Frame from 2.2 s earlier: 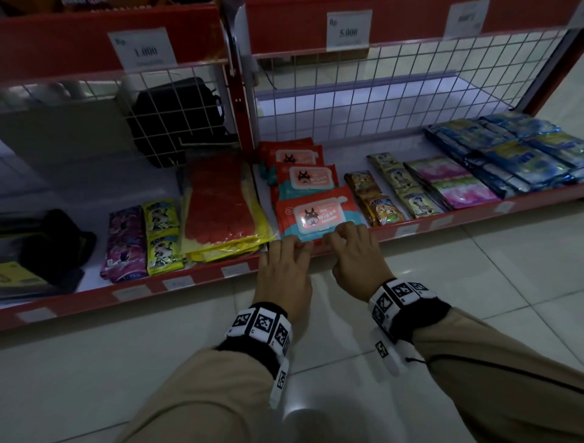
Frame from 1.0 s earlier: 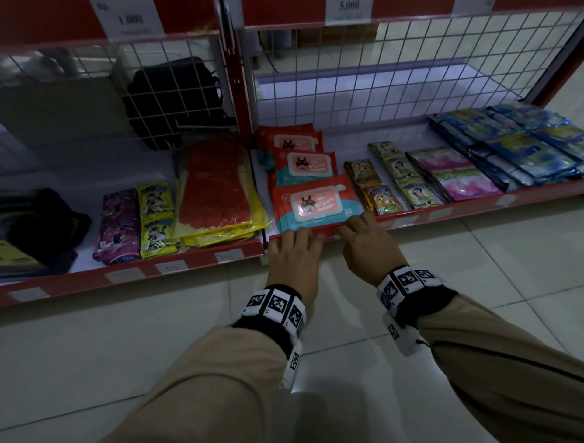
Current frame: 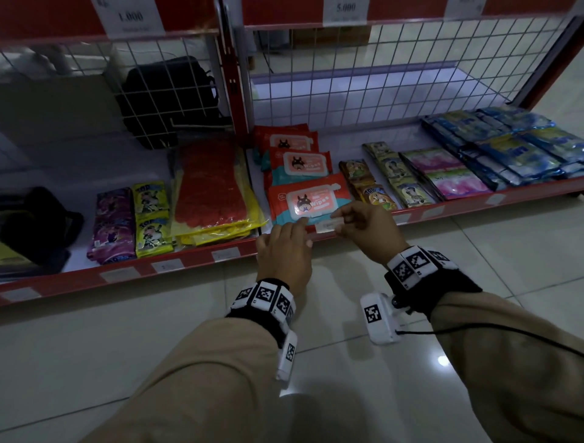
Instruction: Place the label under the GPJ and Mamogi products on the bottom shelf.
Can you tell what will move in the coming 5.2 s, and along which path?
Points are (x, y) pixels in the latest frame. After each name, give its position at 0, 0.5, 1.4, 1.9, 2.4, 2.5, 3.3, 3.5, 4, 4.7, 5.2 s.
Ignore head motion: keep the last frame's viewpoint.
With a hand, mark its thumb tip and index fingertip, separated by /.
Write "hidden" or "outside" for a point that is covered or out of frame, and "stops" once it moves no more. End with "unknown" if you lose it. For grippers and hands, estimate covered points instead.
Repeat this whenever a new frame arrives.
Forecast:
small white price label: (328, 225) (320, 236) stops
left hand: (309, 237)/(306, 215) (312, 234)/(307, 238) (315, 254)/(310, 225) (307, 254)/(309, 228) (307, 254)/(308, 230) (307, 254)/(308, 231) (303, 254)/(307, 227) (304, 228)/(310, 205) (375, 32)/(382, 12) (414, 17)/outside (455, 13)/outside
right hand: (338, 229)/(336, 219) (326, 234)/(324, 231) (337, 230)/(330, 225) (337, 230)/(333, 228) (337, 231)/(334, 228) (337, 231)/(334, 228) (351, 240)/(351, 228) (359, 224)/(356, 213) (402, 66)/(403, 45) (487, 11)/outside (497, 11)/outside

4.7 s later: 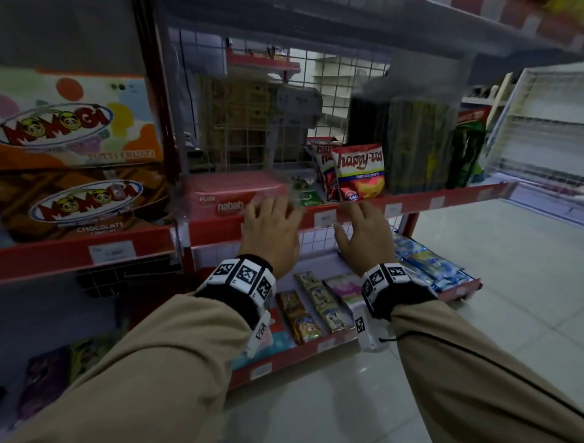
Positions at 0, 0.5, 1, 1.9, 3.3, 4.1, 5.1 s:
left hand: (295, 234)/(299, 209) (320, 226)/(317, 207) (325, 231)/(319, 210) (327, 222)/(320, 200) (321, 210)/(314, 207) (320, 212)/(310, 213) (316, 230)/(312, 210)
right hand: (336, 225)/(344, 209) (342, 224)/(350, 205) (342, 223)/(352, 205) (334, 211)/(332, 208) (333, 210)/(330, 205) (335, 215)/(331, 211) (351, 228)/(348, 223)

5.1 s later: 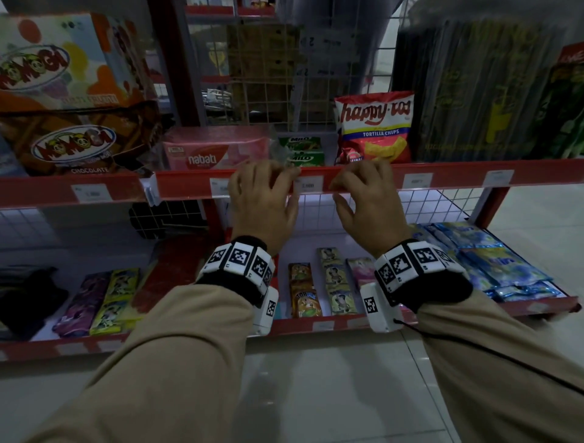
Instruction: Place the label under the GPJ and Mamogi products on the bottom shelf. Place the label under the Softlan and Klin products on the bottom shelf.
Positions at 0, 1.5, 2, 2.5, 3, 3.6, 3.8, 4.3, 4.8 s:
small white price label: (323, 325) (323, 325) (323, 325) (323, 325) (319, 329) (315, 313) (314, 316) (306, 313) (308, 327)
left hand: (294, 195)/(292, 171) (303, 354)/(304, 320) (306, 342)/(310, 319) (308, 345)/(311, 319) (306, 347)/(310, 323) (311, 320)/(305, 315) (305, 320)/(301, 322) (292, 325)/(294, 317) (297, 328)/(295, 319)
right hand: (341, 198)/(338, 191) (337, 338)/(333, 321) (336, 338)/(330, 323) (331, 337)/(325, 324) (326, 329)/(325, 321) (320, 317)/(322, 308) (319, 317)/(319, 307) (320, 312)/(318, 312) (319, 328)/(316, 318)

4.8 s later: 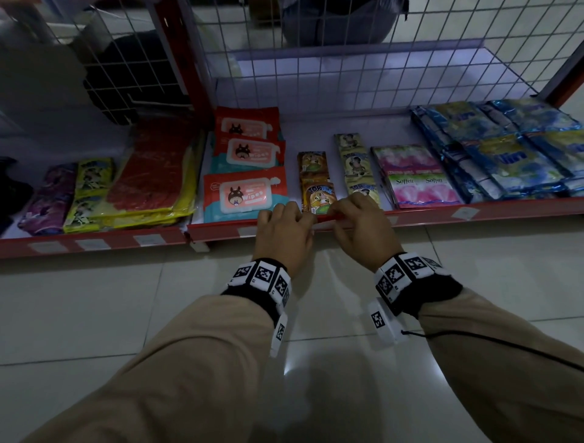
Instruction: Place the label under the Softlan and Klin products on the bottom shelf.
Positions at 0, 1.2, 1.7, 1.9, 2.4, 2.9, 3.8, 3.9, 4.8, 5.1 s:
small white price label: (324, 225) (341, 224) (331, 226) (329, 226) (324, 228) (329, 226) hidden hidden hidden hidden
left hand: (309, 226)/(307, 217) (311, 229)/(308, 218) (310, 236)/(316, 215) (310, 235)/(311, 218) (311, 233)/(310, 221) (324, 233)/(323, 212) (352, 247)/(365, 216) (355, 252)/(367, 217) (356, 254)/(363, 221) (363, 240)/(360, 216)
right hand: (337, 226)/(333, 216) (367, 230)/(363, 223) (354, 241)/(347, 218) (353, 242)/(346, 219) (356, 243)/(348, 219) (384, 240)/(380, 222) (390, 232)/(386, 222) (391, 231)/(388, 222) (389, 228)/(385, 220) (390, 216)/(389, 212)

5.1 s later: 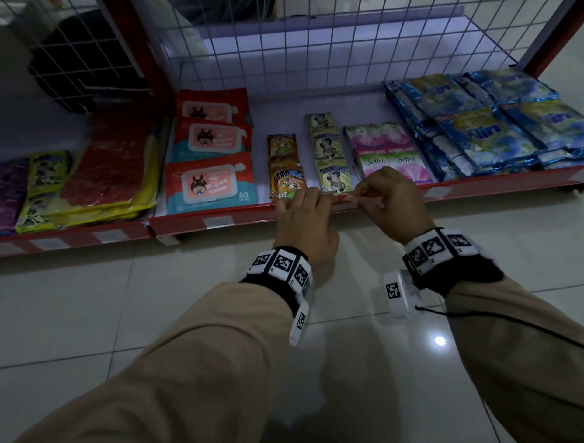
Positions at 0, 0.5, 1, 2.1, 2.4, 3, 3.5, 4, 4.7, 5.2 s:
left hand: (332, 225)/(329, 200) (333, 198)/(326, 205) (328, 207)/(323, 209) (336, 213)/(328, 185) (337, 217)/(332, 199) (334, 218)/(331, 203) (332, 219)/(330, 201) (330, 221)/(328, 205) (383, 139)/(389, 105) outside
right hand: (359, 199)/(358, 195) (342, 201)/(344, 196) (349, 203)/(350, 202) (359, 193)/(357, 190) (357, 201)/(354, 196) (362, 204)/(359, 201) (365, 205)/(361, 201) (369, 210)/(363, 200) (468, 95)/(481, 62) outside

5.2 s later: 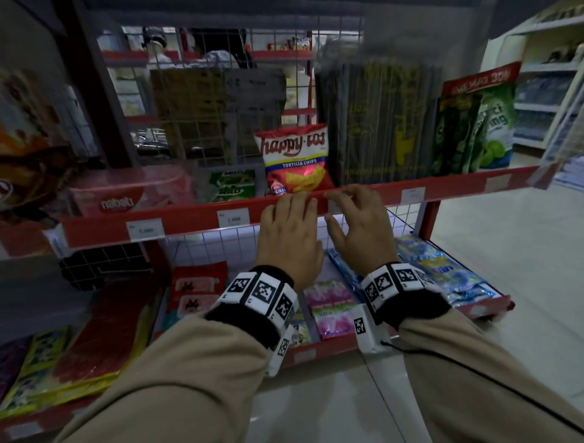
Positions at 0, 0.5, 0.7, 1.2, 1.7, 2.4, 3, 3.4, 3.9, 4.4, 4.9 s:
white paper price label: (335, 206) (335, 206) (335, 206) (340, 204) (333, 190) (326, 195) (312, 198) (314, 206) (315, 210) (314, 208) (312, 206)
left hand: (322, 237)/(312, 196) (311, 224)/(310, 190) (312, 224)/(311, 197) (313, 216)/(313, 196) (316, 210)/(314, 190) (311, 199)/(308, 196) (301, 206)/(298, 189) (299, 205)/(296, 193) (301, 209)/(299, 200) (296, 206)/(299, 197) (295, 204)/(291, 198)
right hand: (328, 215)/(329, 196) (323, 211)/(333, 193) (326, 209)/(337, 192) (336, 204)/(337, 192) (337, 188)/(339, 183) (337, 188)/(333, 185) (325, 194)/(321, 193) (331, 201)/(324, 194) (331, 202)/(323, 199) (333, 202)/(325, 199) (339, 207)/(332, 196)

